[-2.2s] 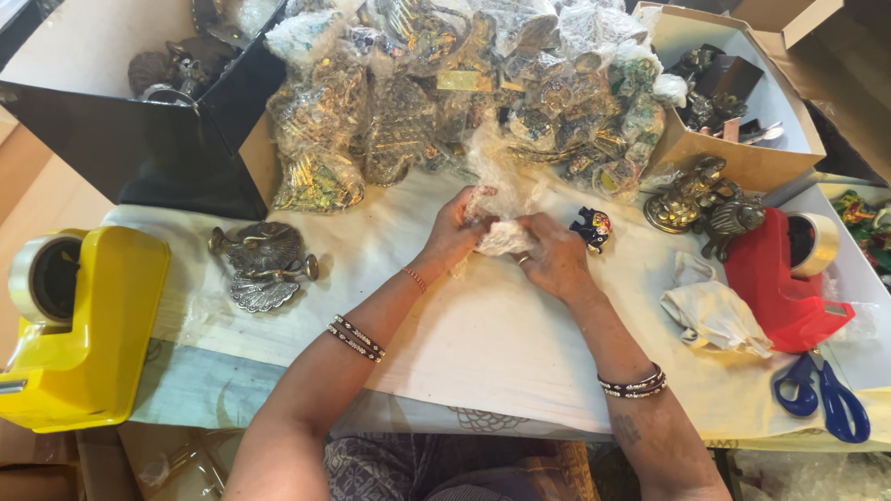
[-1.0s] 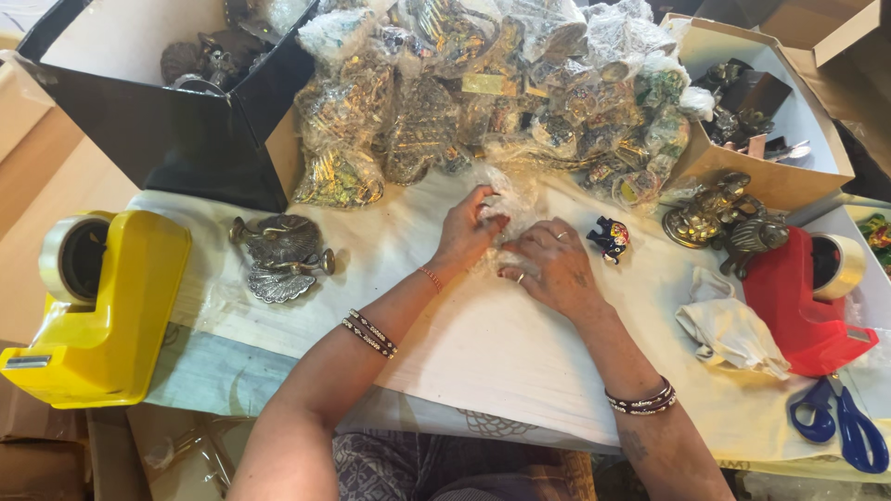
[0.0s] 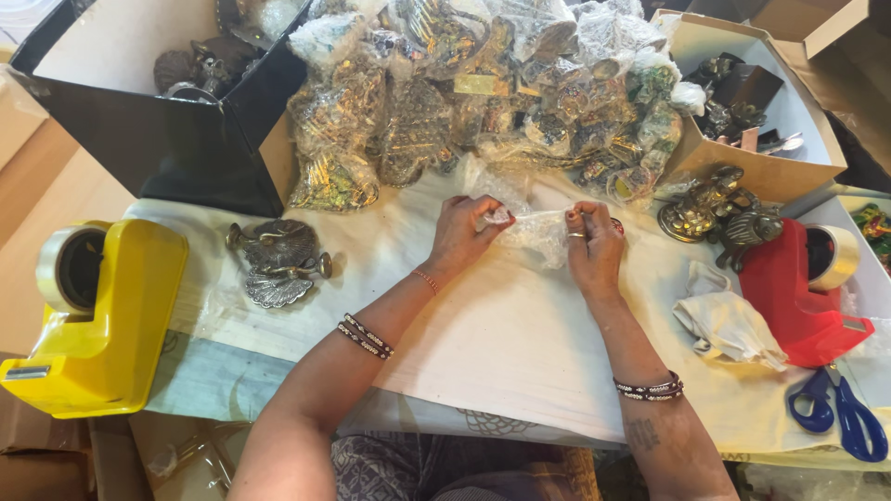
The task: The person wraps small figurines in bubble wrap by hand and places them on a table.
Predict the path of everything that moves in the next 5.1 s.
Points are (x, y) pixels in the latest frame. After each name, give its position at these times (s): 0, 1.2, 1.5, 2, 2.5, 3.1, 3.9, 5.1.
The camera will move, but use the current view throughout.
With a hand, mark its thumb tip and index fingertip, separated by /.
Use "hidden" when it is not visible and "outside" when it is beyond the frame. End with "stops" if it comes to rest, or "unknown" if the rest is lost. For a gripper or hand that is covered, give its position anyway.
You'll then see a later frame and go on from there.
small clear bubble wrap sheet: (523, 223) (518, 218) (517, 222) (512, 222) (526, 222) (519, 216) (520, 219) (531, 201)
left hand: (518, 224)/(510, 212) (515, 220)/(513, 215) (513, 220)/(515, 218) (511, 222)/(514, 218) (514, 219)/(517, 227) (519, 223)/(520, 228) (523, 232)/(517, 236) (497, 214)/(492, 205)
right hand: (570, 213)/(573, 215) (545, 232)/(550, 215) (549, 233)/(550, 224) (534, 240)/(535, 238) (557, 225)/(568, 205) (534, 233)/(534, 228) (537, 231)/(537, 228) (545, 225)/(568, 230)

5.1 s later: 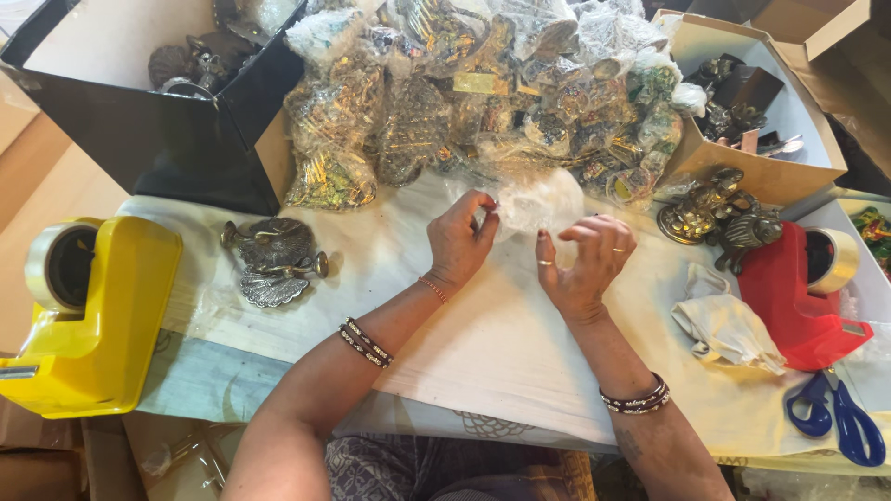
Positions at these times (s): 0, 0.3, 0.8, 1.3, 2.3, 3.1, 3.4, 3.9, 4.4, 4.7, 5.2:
small clear bubble wrap sheet: (532, 203) (524, 193) (530, 202) (532, 224) (536, 226) (540, 239) (534, 249) (536, 246) (540, 248) (531, 256) (534, 233)
left hand: (498, 216)/(493, 207) (527, 249)/(529, 227) (519, 245)/(514, 211) (513, 224)/(512, 206) (529, 237)/(523, 204) (510, 211)/(495, 203) (516, 219)/(513, 208) (511, 214)/(500, 214) (512, 220)/(513, 228) (519, 227)/(519, 242) (516, 221)/(518, 235)
right hand: (546, 228)/(570, 233) (527, 235)/(531, 223) (540, 233)/(540, 233) (562, 228)/(560, 225) (556, 229)/(546, 224) (572, 222)/(573, 212) (558, 248)/(548, 217) (573, 217)/(564, 225) (592, 225)/(612, 210) (530, 239)/(540, 225) (541, 231)/(547, 227)

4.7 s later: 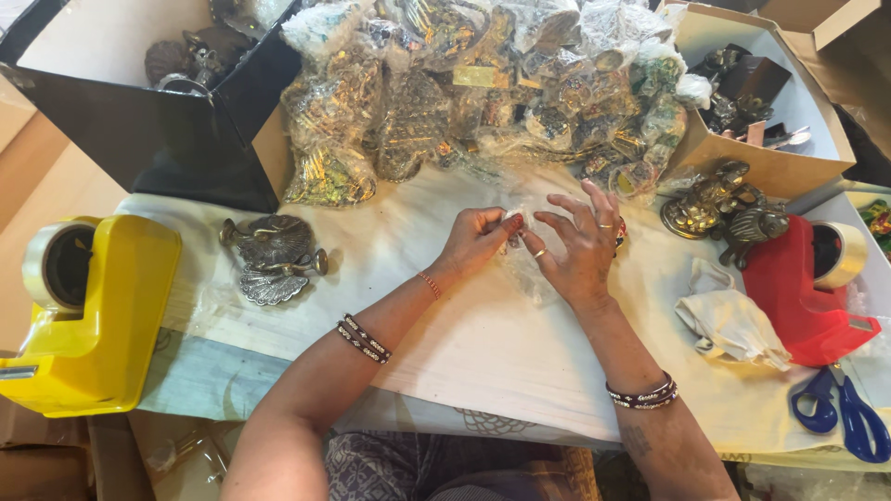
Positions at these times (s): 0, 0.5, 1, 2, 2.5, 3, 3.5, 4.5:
small clear bubble wrap sheet: (530, 250) (533, 228) (534, 222) (532, 218) (539, 243) (535, 259) (537, 249) (533, 259)
left hand: (518, 222)/(518, 237) (515, 216)/(518, 230) (523, 234)/(529, 237) (522, 230)/(524, 235) (516, 223)/(526, 218) (523, 226)/(519, 226) (512, 214)/(511, 220) (518, 223)/(513, 209)
right hand: (529, 234)/(539, 220) (540, 225)/(546, 221) (544, 230)/(540, 224) (533, 232)/(533, 219) (564, 216)/(589, 182) (531, 235)/(536, 212) (548, 227)/(555, 213) (533, 231)/(525, 226)

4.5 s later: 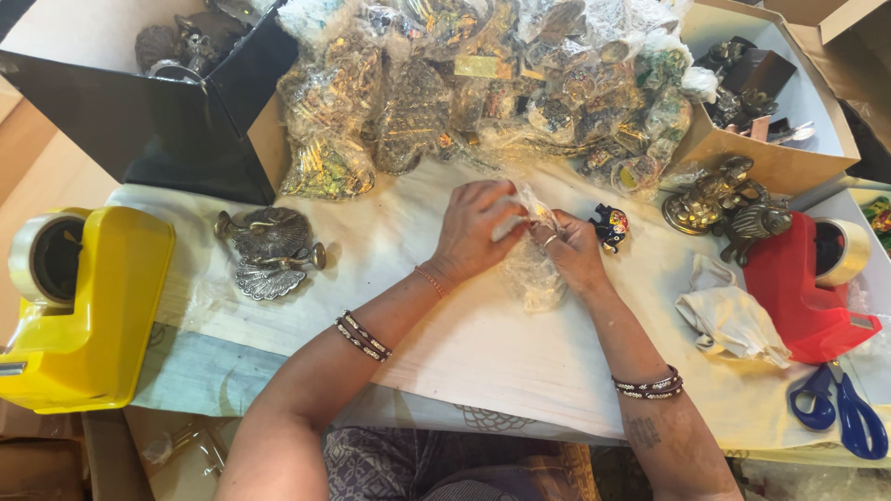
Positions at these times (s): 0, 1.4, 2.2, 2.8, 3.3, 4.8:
left hand: (520, 218)/(515, 204) (512, 227)/(507, 217) (520, 235)/(528, 189) (518, 222)/(510, 218) (525, 224)/(519, 222) (517, 205)/(508, 210)
right hand: (535, 226)/(527, 221) (525, 233)/(521, 226) (537, 232)/(532, 228) (532, 233)/(538, 211) (544, 219)/(546, 216) (550, 215)/(556, 211)

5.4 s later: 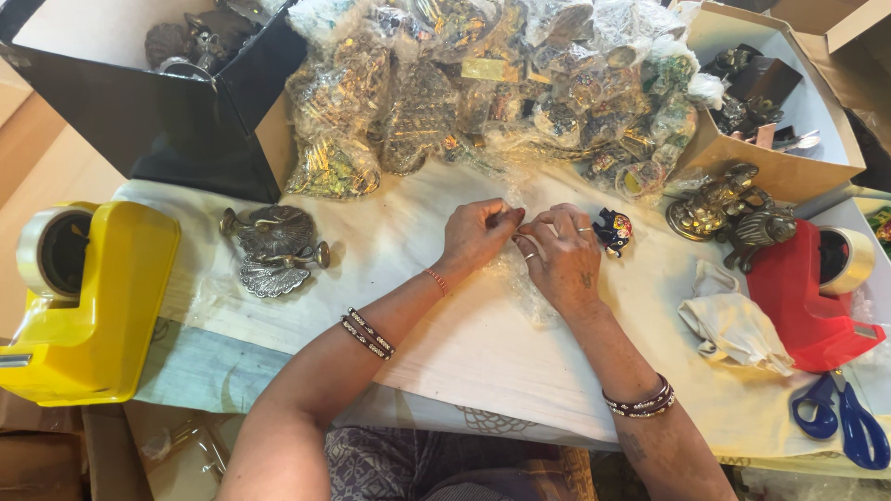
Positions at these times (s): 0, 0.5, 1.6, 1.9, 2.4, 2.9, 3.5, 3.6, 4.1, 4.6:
small clear bubble wrap sheet: (523, 264) (515, 258) (517, 251) (524, 254) (526, 256) (530, 255) (557, 238) (561, 236) (538, 220) (536, 247)
left hand: (524, 214)/(511, 230) (512, 202)/(492, 228) (488, 185)/(473, 207) (490, 189)/(474, 210) (496, 191)/(478, 210) (514, 199)/(510, 192) (513, 208)/(510, 209) (515, 212)/(509, 207) (524, 234)/(525, 201) (521, 220)/(519, 215)
right hand: (524, 239)/(525, 234) (527, 251)/(517, 242) (630, 209)/(629, 204) (659, 243)/(661, 239) (680, 229)/(698, 229) (529, 244)/(544, 221) (603, 201)/(599, 208) (616, 197)/(612, 206) (549, 230)/(567, 196) (554, 221)/(556, 214)

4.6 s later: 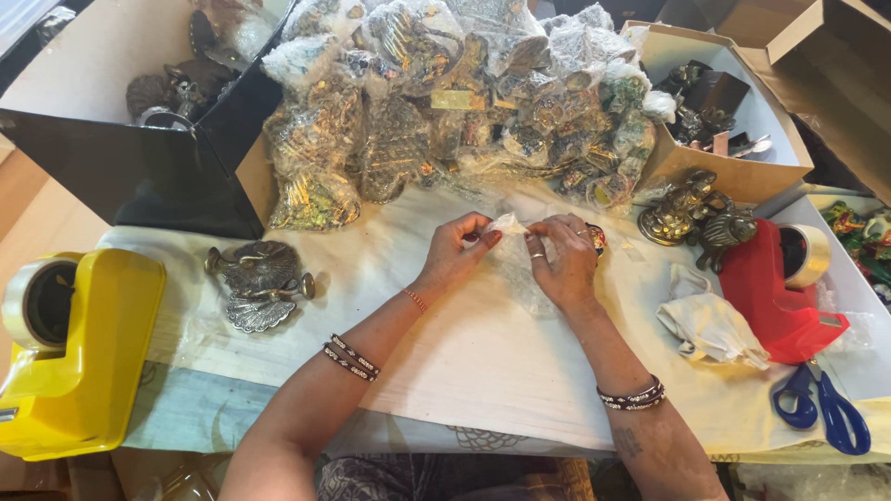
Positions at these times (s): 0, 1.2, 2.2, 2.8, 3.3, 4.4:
left hand: (500, 237)/(498, 232) (500, 236)/(496, 227) (506, 242)/(500, 239) (506, 242)/(511, 245) (506, 258)/(508, 241) (501, 262)/(517, 236)

